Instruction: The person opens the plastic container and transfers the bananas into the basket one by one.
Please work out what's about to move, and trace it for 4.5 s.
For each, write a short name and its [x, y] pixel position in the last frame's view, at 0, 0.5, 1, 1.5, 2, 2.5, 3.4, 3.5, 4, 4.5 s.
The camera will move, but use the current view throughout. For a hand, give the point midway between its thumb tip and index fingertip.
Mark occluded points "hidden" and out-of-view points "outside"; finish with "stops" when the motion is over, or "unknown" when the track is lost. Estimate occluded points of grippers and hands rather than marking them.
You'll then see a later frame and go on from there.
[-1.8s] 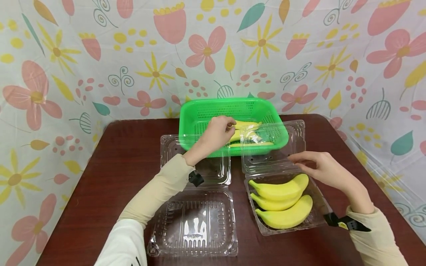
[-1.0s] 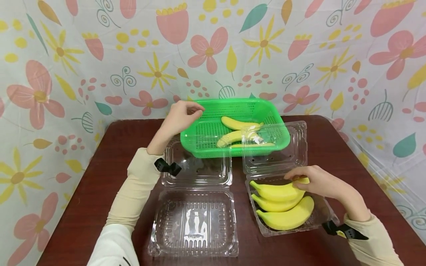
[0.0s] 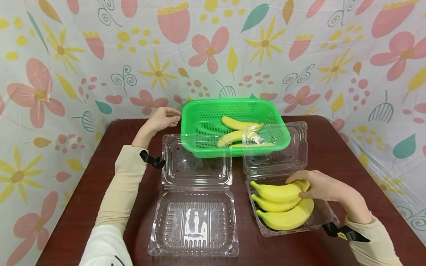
yellow banana: [280, 193] [280, 193] [280, 194] [280, 193] [280, 189] [280, 189] [280, 178] [280, 178] [278, 174] [279, 170]
left hand: [187, 116] [191, 121] [189, 125] stops
right hand: [299, 191] [298, 191] [298, 194] [299, 194] [298, 191] [298, 191] [298, 181] [298, 181] [297, 176] [297, 173]

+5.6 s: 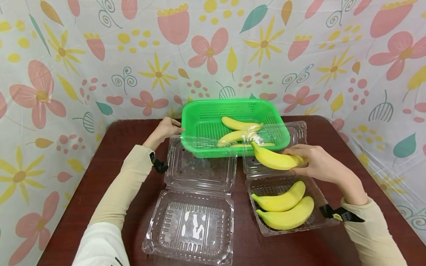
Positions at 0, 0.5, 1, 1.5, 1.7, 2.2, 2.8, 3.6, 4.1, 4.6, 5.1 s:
yellow banana: [277, 160] [275, 157] [272, 151] [271, 146] [272, 144] [271, 139] [268, 129] [266, 120] [266, 115] [266, 111] [261, 110]
right hand: [294, 164] [293, 160] [291, 155] [290, 150] [291, 148] [289, 143] [286, 135] [284, 125] [284, 121] [282, 117] [279, 115]

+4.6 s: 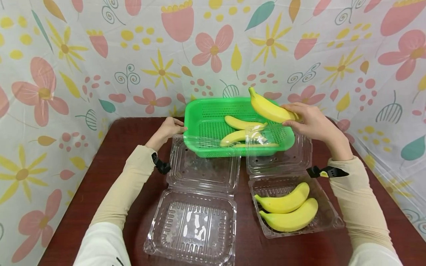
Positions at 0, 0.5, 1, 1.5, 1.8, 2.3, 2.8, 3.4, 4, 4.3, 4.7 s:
yellow banana: [271, 111] [266, 110] [261, 113] [257, 114] [256, 121] [254, 124] [253, 127] [255, 138] stops
right hand: [288, 117] [284, 115] [278, 116] [274, 117] [271, 121] [269, 124] [267, 123] [271, 112] [286, 116] [289, 138] [292, 153]

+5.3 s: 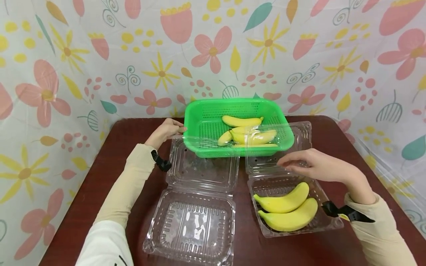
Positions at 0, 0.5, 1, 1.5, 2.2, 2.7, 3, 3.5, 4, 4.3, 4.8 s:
right hand: [289, 169] [287, 181] [286, 190] [284, 195] [287, 200] [291, 205] stops

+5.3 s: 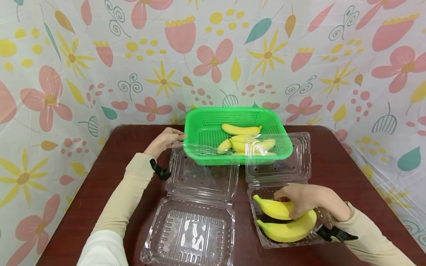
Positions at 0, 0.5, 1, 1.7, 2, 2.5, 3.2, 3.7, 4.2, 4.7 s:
yellow banana: [278, 210] [277, 207] [275, 203] [274, 196] [272, 194] [271, 192] [271, 188] [270, 186] [270, 181] [269, 177]
right hand: [291, 212] [289, 208] [287, 203] [290, 199] [288, 198] [286, 197] [284, 190] [285, 190] [284, 185] [283, 181]

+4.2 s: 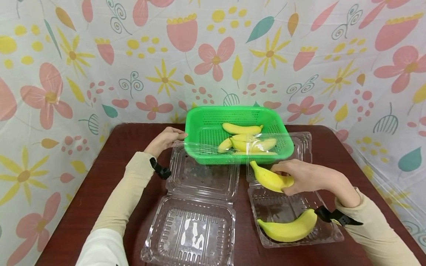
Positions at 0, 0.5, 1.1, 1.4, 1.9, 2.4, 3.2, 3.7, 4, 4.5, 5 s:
yellow banana: [272, 181] [271, 177] [270, 173] [269, 171] [267, 166] [265, 160] [261, 153] [252, 149] [248, 145] [239, 138] [232, 133]
right hand: [285, 185] [284, 181] [282, 177] [281, 174] [280, 169] [279, 163] [273, 155] [267, 152] [263, 149] [253, 143] [242, 137]

